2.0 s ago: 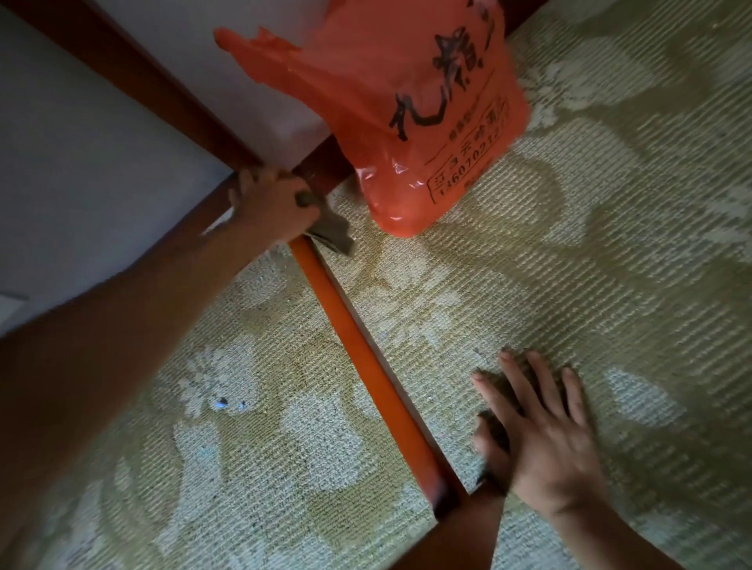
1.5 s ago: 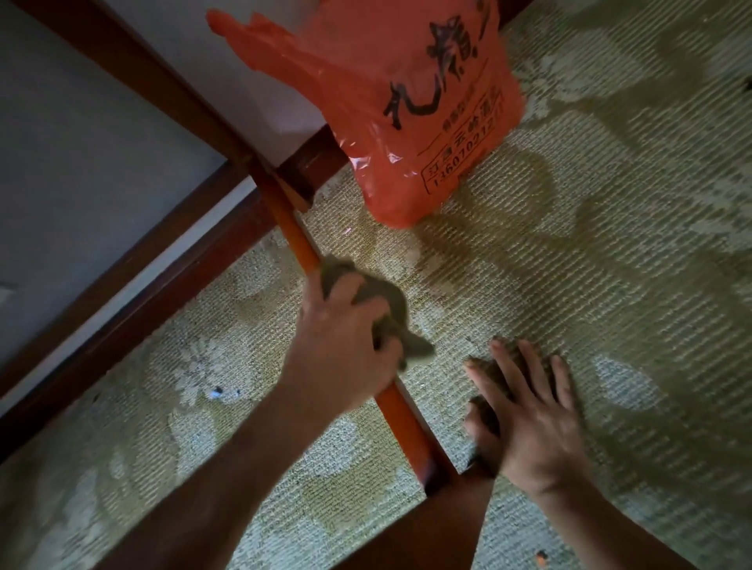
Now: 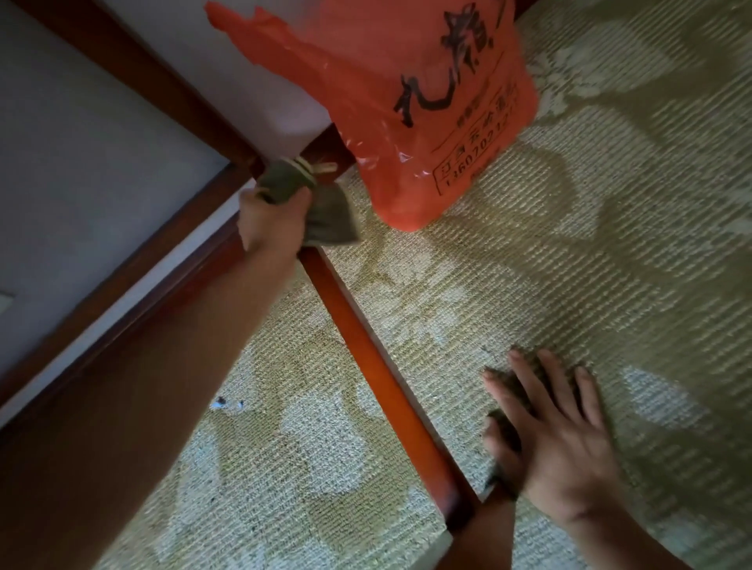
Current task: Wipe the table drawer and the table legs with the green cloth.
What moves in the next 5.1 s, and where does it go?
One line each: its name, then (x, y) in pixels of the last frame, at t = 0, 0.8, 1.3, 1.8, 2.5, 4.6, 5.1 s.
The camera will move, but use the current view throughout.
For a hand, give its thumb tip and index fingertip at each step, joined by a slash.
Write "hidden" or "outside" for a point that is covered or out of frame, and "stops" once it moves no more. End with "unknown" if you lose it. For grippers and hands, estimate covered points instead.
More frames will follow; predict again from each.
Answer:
green cloth: (313, 207) (422, 420) (317, 242) (281, 177) (417, 432) (518, 527) hidden
left hand: (309, 189)/(278, 194) (456, 443)/(383, 419) (320, 222)/(291, 220) (286, 177)/(261, 175) (446, 481)/(386, 424) (444, 384)/(420, 330) unknown
right hand: (492, 420)/(497, 375) (491, 426)/(498, 374) (494, 418)/(496, 375) (492, 418)/(497, 373) (494, 421)/(494, 373) outside/(538, 562) unknown

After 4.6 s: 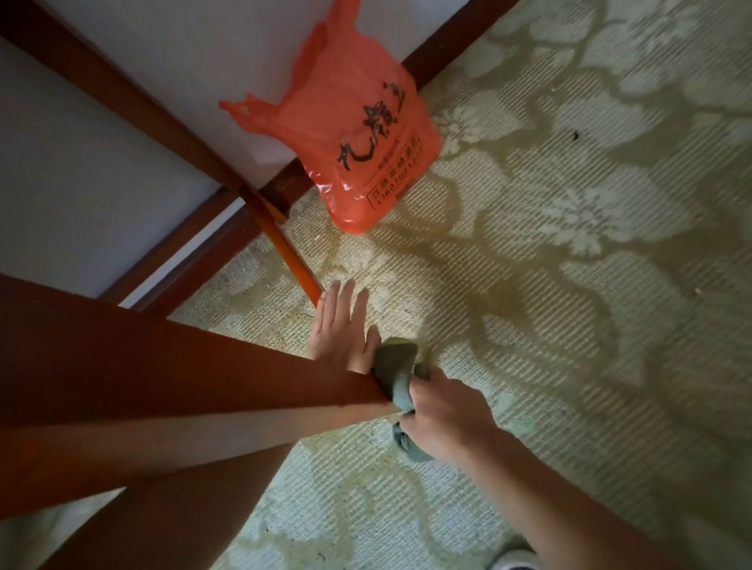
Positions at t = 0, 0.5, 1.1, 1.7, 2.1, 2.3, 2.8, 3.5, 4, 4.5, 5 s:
green cloth: (399, 378) (288, 340) (141, 261) outside hidden hidden hidden hidden hidden hidden outside
right hand: (402, 410)/(410, 395) (286, 375)/(235, 303) (168, 257)/(18, 156) unknown

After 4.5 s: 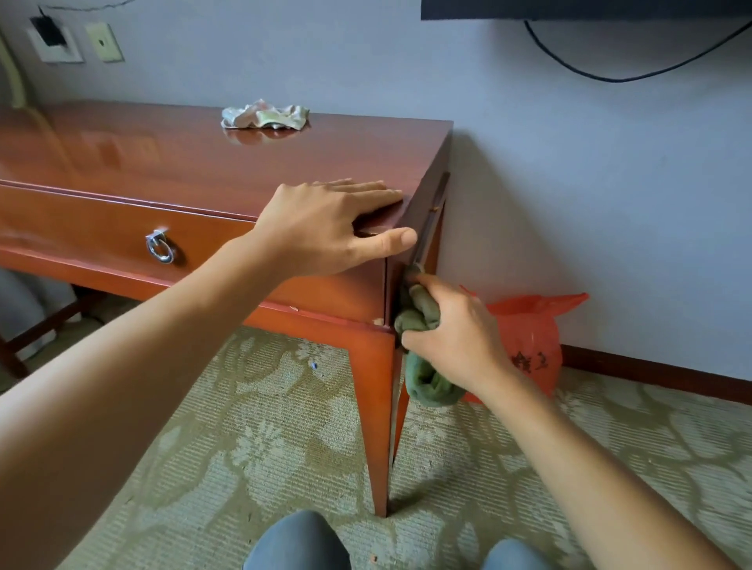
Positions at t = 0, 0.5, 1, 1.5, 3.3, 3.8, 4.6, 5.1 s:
green cloth: (423, 341) (429, 268) (407, 322) (429, 263) (406, 280) (423, 256) (427, 226) (457, 261)
left hand: (415, 229)/(411, 179) (417, 257)/(415, 180) (398, 295)/(416, 183) (396, 291)/(413, 179) (415, 204)/(434, 191) (422, 206)/(420, 171) (403, 183)/(407, 166) (433, 179)/(435, 160)
right hand: (406, 336)/(407, 289) (426, 282)/(434, 241) (425, 334)/(421, 303) (426, 264)/(434, 223) (423, 226)/(426, 201) (428, 217)/(427, 202) (430, 185)/(436, 171) (440, 251)/(434, 224)

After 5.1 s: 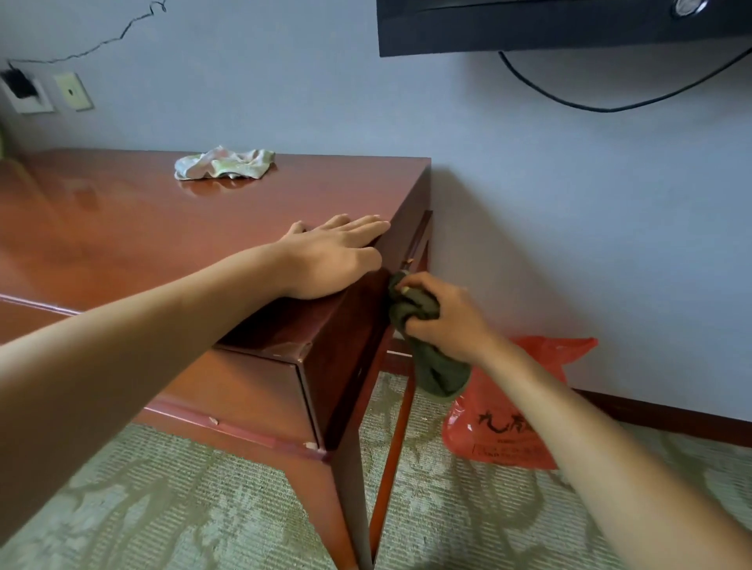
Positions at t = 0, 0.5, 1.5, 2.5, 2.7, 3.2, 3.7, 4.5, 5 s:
green cloth: (425, 335) (434, 309) (399, 385) (334, 370) (379, 317) (389, 333) (392, 315) (422, 276) (430, 261)
left hand: (378, 254)/(390, 220) (377, 254)/(393, 219) (377, 253)/(392, 219) (344, 225)/(366, 246) (313, 233)/(353, 234) (327, 236)/(367, 237) (397, 234)/(408, 197) (413, 206)/(419, 171) (414, 203)/(417, 169)
right hand: (405, 323)/(397, 289) (417, 294)/(415, 262) (392, 389)/(375, 346) (328, 383)/(314, 320) (350, 289)/(323, 250) (374, 310)/(355, 255) (385, 279)/(390, 252) (421, 285)/(415, 246) (417, 260)/(413, 227)

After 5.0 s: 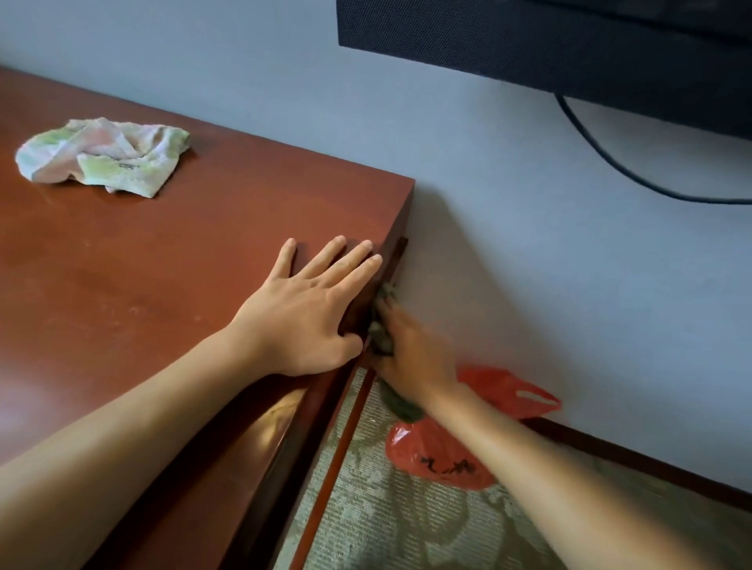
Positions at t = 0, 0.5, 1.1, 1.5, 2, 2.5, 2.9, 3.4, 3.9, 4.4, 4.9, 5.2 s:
green cloth: (384, 348) (410, 293) (399, 277) (347, 352) (402, 276) (383, 351) (400, 287) (393, 337) (402, 305) (375, 297) (384, 317) (392, 327)
left hand: (358, 334)/(379, 246) (362, 332)/(377, 238) (387, 254)/(385, 198) (376, 226)/(389, 203) (395, 263)/(414, 229) (404, 255)/(403, 255) (399, 256)/(406, 252) (395, 256)/(394, 256) (415, 312)/(408, 274) unknown
right hand: (367, 346)/(372, 291) (395, 262)/(396, 244) (405, 237)/(399, 235) (338, 365)/(349, 309) (414, 254)/(415, 233) (400, 317)/(394, 311) (406, 268)/(404, 251) (401, 311)/(402, 297) (388, 326)/(398, 289) (367, 314)/(364, 306) (387, 302)/(379, 297) (377, 352)/(365, 340)

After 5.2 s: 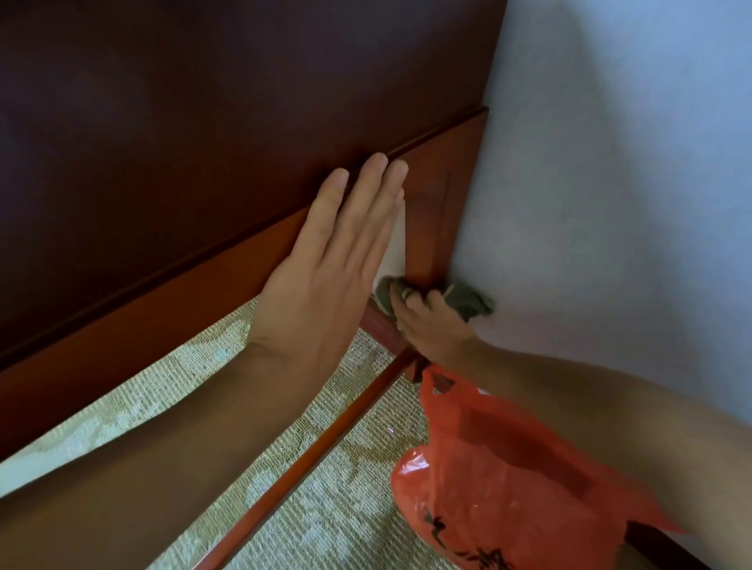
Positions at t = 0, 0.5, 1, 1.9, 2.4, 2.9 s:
green cloth: (444, 300) (408, 353) (415, 316) (368, 301) (324, 314) (344, 352)
right hand: (413, 328)/(401, 307) (422, 386)/(428, 373) (435, 308)/(442, 299) (371, 333)/(380, 322) (329, 324)/(339, 319) (351, 329)/(353, 322)

